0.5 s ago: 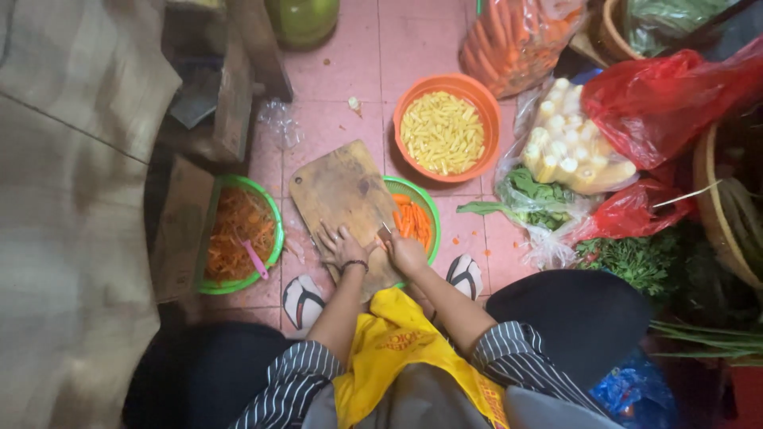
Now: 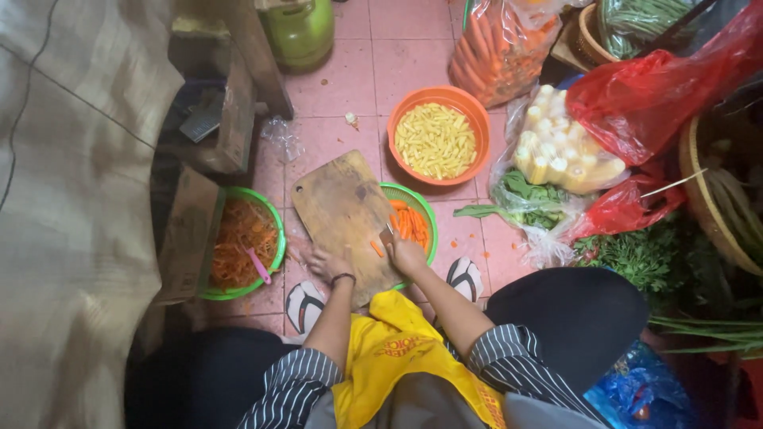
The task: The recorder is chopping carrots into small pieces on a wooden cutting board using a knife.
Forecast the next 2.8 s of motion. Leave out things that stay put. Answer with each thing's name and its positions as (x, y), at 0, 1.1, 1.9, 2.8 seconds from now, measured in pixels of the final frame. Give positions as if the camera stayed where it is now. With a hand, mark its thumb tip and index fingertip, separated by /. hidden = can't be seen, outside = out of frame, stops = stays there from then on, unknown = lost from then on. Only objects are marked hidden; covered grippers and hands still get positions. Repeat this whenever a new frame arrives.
wooden cutting board: (349, 224) (339, 236) (329, 239) (336, 230)
kitchen knife: (389, 236) (402, 230) (417, 223) (412, 226)
left hand: (351, 246)/(313, 248) (299, 243)/(291, 247) (287, 246)/(290, 255) (301, 233)/(295, 240)
right hand: (388, 245)/(397, 234) (398, 238)/(407, 235) (412, 233)/(418, 233) (411, 225)/(410, 223)

